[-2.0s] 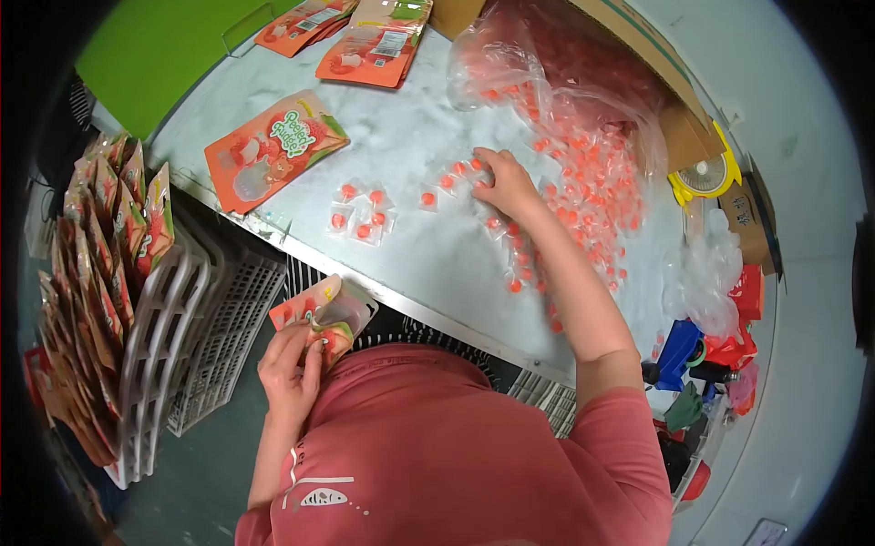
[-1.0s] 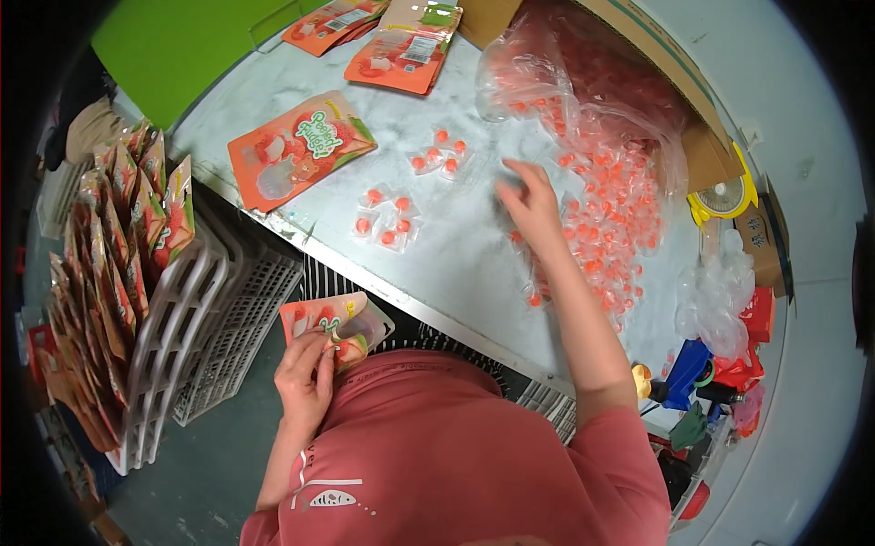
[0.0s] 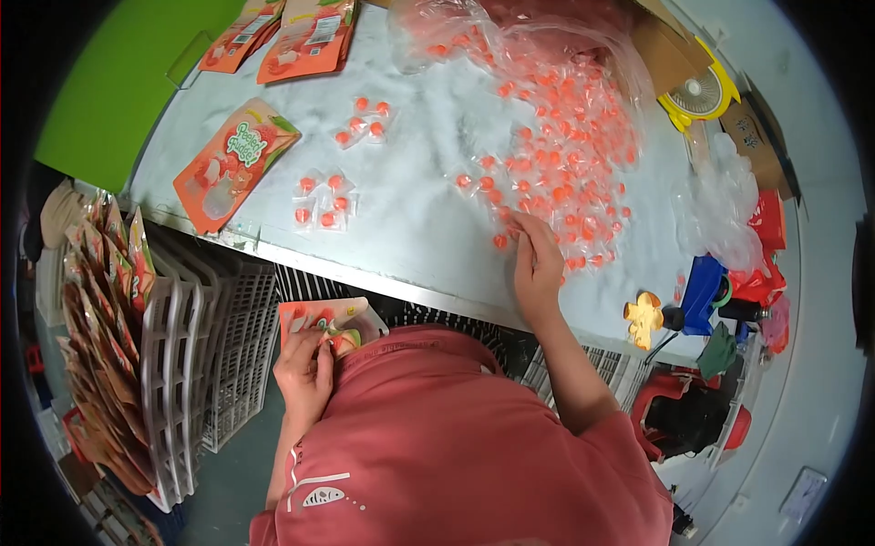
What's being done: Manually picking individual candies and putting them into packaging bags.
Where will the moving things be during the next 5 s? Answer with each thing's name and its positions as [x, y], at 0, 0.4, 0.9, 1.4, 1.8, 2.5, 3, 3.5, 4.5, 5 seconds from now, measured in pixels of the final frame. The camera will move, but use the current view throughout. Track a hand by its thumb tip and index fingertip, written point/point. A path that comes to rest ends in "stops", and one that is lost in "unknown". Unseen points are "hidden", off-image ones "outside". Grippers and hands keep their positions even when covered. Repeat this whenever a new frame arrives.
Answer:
bunch of wrapped red candies: [483, 184] [483, 184] [483, 184] [483, 184] [428, 195] [421, 196] stops
right hand: [525, 233]/[517, 213] [509, 213]/[504, 196] [499, 193]/[495, 176] [498, 228]/[494, 208] [461, 217]/[462, 194] [548, 254]/[547, 243] [554, 272]/[553, 258] [527, 247]/[527, 226] [522, 281]/[523, 265] [507, 268]/[508, 248]

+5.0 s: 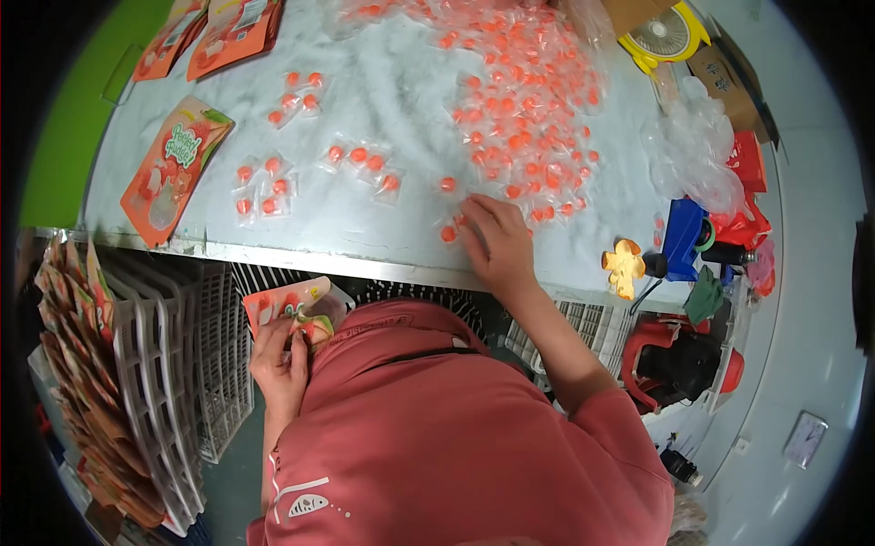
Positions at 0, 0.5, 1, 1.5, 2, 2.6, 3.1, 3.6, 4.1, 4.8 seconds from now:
orange gummy pouch: [298, 307] [296, 309] [291, 313] [293, 310] [249, 312] [213, 256] [229, 197] [242, 178] [240, 179] [189, 201]
bunch of wrapped red candies: [365, 164] [365, 164] [374, 174] [374, 179] [337, 169] [341, 159] [264, 109] [266, 120] [259, 129] hidden
left hand: [294, 334]/[292, 322] [294, 334]/[292, 322] [293, 338]/[289, 326] [294, 336]/[291, 324] [252, 345]/[245, 332] [198, 293]/[193, 285] [227, 227]/[217, 211] [234, 210]/[227, 195] [241, 204]/[234, 187] [178, 235]/[170, 225]
right hand: [469, 226]/[467, 205] [421, 235]/[425, 185] [406, 205]/[421, 151] [387, 240]/[393, 161] [338, 224]/[320, 147] [336, 182]/[329, 165] [255, 73]/[252, 79] [272, 88]/[260, 105] [260, 86]/[246, 84] [282, 147]/[271, 92]

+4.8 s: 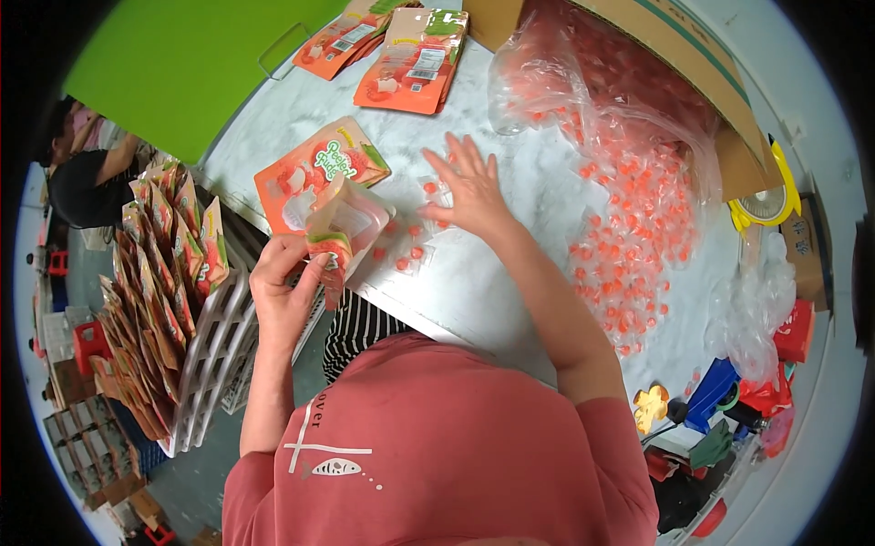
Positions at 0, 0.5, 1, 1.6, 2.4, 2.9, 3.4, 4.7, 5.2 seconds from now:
orange gummy pouch: [342, 235] [343, 243] [379, 242] [393, 243] [395, 245] [320, 257] [360, 260] [411, 258] [406, 304]
bunch of wrapped red candies: [450, 180] [445, 207] [467, 181] [432, 202] hidden hidden hidden hidden hidden
left hand: [323, 258]/[318, 246] [325, 265]/[318, 254] [359, 266]/[355, 248] [383, 252]/[381, 233] [381, 264]/[380, 251] [304, 287]/[301, 274] [340, 289]/[336, 275] [402, 281]/[408, 266] [385, 290]/[394, 284]
right hand: [423, 208]/[429, 156] [428, 222]/[424, 202] [470, 156]/[459, 156] [424, 186]/[425, 179] [421, 216]/[409, 183] [386, 264]/[381, 243] [418, 255]/[420, 241] [440, 288]/[445, 270] [433, 348]/[426, 318]

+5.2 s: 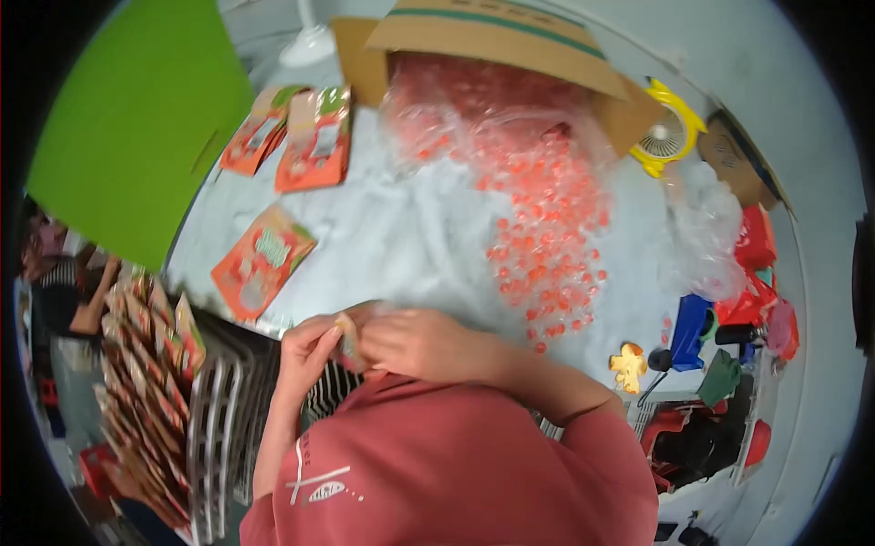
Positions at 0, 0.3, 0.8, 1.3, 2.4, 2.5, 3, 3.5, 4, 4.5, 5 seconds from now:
orange gummy pouch: [355, 337] [372, 367] [361, 363] [391, 340] [381, 361] [383, 362] [380, 360] [344, 360] [362, 365] [370, 363] [364, 359]
left hand: [337, 331]/[344, 325] [362, 357]/[369, 345] [343, 358]/[352, 349] [365, 363]/[368, 338] [368, 368]/[373, 342] [365, 366]/[374, 338] [359, 368]/[367, 346] [333, 367]/[332, 344] [349, 355]/[352, 357] [347, 356]/[350, 354] [325, 354]/[338, 350]
right hand: [386, 366]/[372, 341] [394, 403]/[381, 375] [378, 394]/[367, 373] [402, 355]/[392, 348] [393, 367]/[398, 353] [392, 376]/[393, 364] [394, 379]/[380, 365] [382, 356]/[371, 338] [365, 358]/[377, 345] [381, 355]/[390, 347] [395, 347]/[397, 346]

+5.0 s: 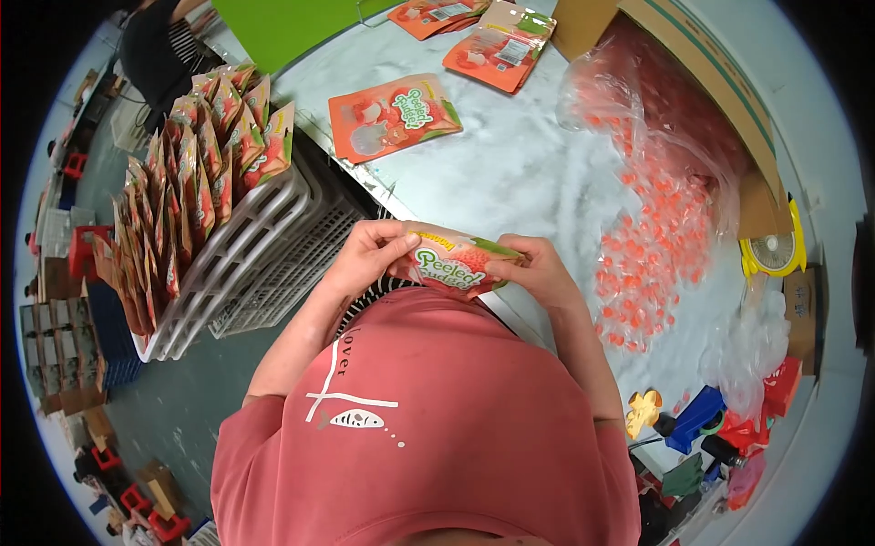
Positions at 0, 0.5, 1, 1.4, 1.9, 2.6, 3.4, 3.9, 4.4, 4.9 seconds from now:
orange gummy pouch: [448, 262] [437, 249] [431, 234] [438, 183] [65, 281] [125, 255] [148, 219] [118, 260] hidden hidden
orange gummy pouch: [394, 116] [394, 116] [394, 116] [394, 116] [394, 116] [394, 116] [394, 116] [394, 116] [417, 119] [440, 195]
left hand: [412, 237]/[425, 240] [394, 214]/[408, 218] [366, 199]/[376, 191] [440, 238]/[411, 177] [88, 303]/[65, 297] [115, 251]/[108, 239] [136, 223]/[145, 217] [108, 252]/[107, 247] [74, 232]/[65, 217] [455, 220]/[449, 209]
right hand: [487, 267]/[488, 268] [488, 255]/[486, 251] [486, 233]/[477, 217] [426, 207]/[423, 178] [457, 188]/[449, 181] [463, 215]/[458, 215] [460, 217]/[457, 220] [461, 154]/[466, 147] [461, 137]/[476, 128] [462, 228]/[462, 230]

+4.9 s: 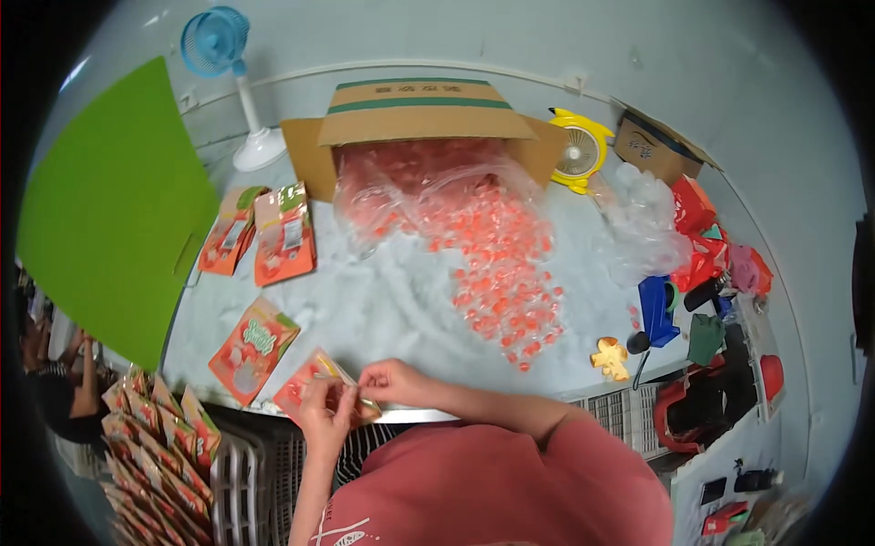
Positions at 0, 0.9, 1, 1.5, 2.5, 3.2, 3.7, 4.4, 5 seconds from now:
orange gummy pouch: [321, 386] [331, 378] [336, 378] [337, 367] [363, 369] [382, 401] [373, 393] [337, 404] [328, 404]
bunch of wrapped red candies: hidden hidden hidden hidden hidden hidden hidden [475, 285] [390, 319]
left hand: [347, 392]/[338, 388] [369, 392]/[366, 394] [374, 394]/[371, 395] [375, 389]/[371, 392] [417, 400]/[409, 398] [410, 418]/[397, 395] [350, 401]/[347, 392] [341, 416]/[337, 403] [316, 423]/[314, 406]
right hand: [358, 391]/[360, 392] [382, 393]/[378, 386] [383, 394]/[380, 389] [373, 386]/[357, 375] [363, 384]/[349, 378] [404, 415]/[402, 422] [421, 460]/[383, 444] [469, 296]/[469, 274] [462, 322]/[456, 296]

